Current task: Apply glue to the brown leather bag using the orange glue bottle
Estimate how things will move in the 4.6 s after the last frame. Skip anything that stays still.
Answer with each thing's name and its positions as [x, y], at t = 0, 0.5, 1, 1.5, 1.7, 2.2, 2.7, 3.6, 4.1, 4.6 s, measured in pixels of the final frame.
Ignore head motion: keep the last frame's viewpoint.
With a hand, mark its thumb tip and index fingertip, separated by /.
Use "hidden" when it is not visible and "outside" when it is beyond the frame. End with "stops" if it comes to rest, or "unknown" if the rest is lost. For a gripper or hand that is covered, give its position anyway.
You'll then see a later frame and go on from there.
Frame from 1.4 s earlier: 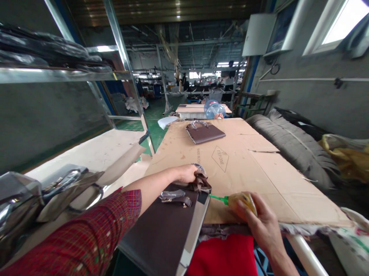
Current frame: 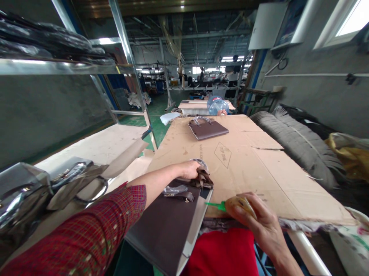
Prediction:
brown leather handbag: [171, 214] [171, 214] [171, 213] [171, 214] [171, 214] [172, 214] [172, 214] [170, 216] [165, 214] [179, 164]
orange glue bottle with green nozzle: [238, 209] [241, 202] [238, 214] [240, 209] [237, 220] [236, 236] [236, 239] [230, 255] [237, 252] [281, 243]
left hand: [196, 178]/[203, 179] [196, 179]/[203, 180] [195, 179]/[203, 180] [196, 179]/[206, 180] [196, 179]/[206, 179] [197, 179]/[206, 178] [197, 180]/[205, 179] [196, 180]/[206, 181] [190, 171]/[198, 171] [176, 135]/[186, 137]
right hand: [237, 205]/[233, 203] [238, 198]/[236, 195] [235, 210]/[232, 208] [239, 210]/[237, 205] [236, 218]/[232, 214] [234, 236]/[230, 228] [234, 243]/[230, 234] [230, 253]/[226, 255] [237, 250]/[231, 243] [279, 240]/[278, 226]

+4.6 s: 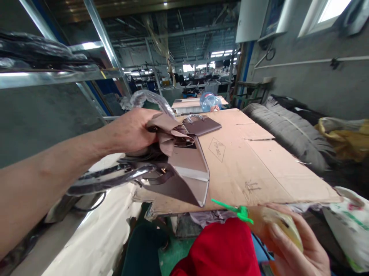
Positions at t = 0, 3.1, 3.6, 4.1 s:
brown leather handbag: [170, 163] hidden [171, 197] [169, 199]
orange glue bottle with green nozzle: [272, 226] [238, 191] [237, 199] [237, 202]
right hand: [269, 224]/[269, 211] [236, 190]/[234, 189] [236, 199]/[233, 197] [236, 201]/[233, 199]

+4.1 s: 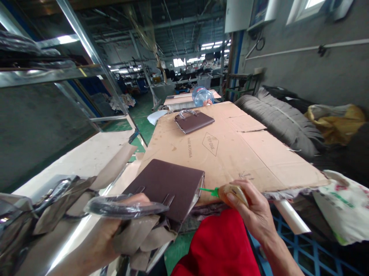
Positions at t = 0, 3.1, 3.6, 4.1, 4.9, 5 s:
orange glue bottle with green nozzle: [231, 195] [223, 208] [226, 207] [223, 215] [219, 229] [218, 232]
right hand: [229, 194]/[227, 192] [223, 208]/[220, 208] [226, 207]/[224, 201] [223, 216]/[220, 214] [218, 236]/[215, 225] [217, 238]/[214, 227]

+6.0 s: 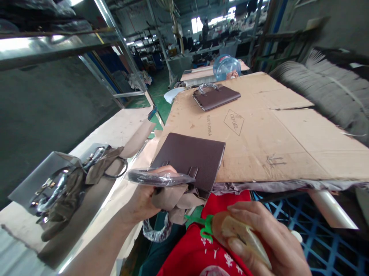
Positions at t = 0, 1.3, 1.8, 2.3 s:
brown leather handbag: [186, 167] hidden [177, 149] [181, 137]
orange glue bottle with green nozzle: [235, 234] [255, 200] [280, 197] [305, 158]
right hand: [236, 232]/[232, 218] [260, 194]/[254, 190] [293, 187]/[268, 184] [289, 158]/[293, 143]

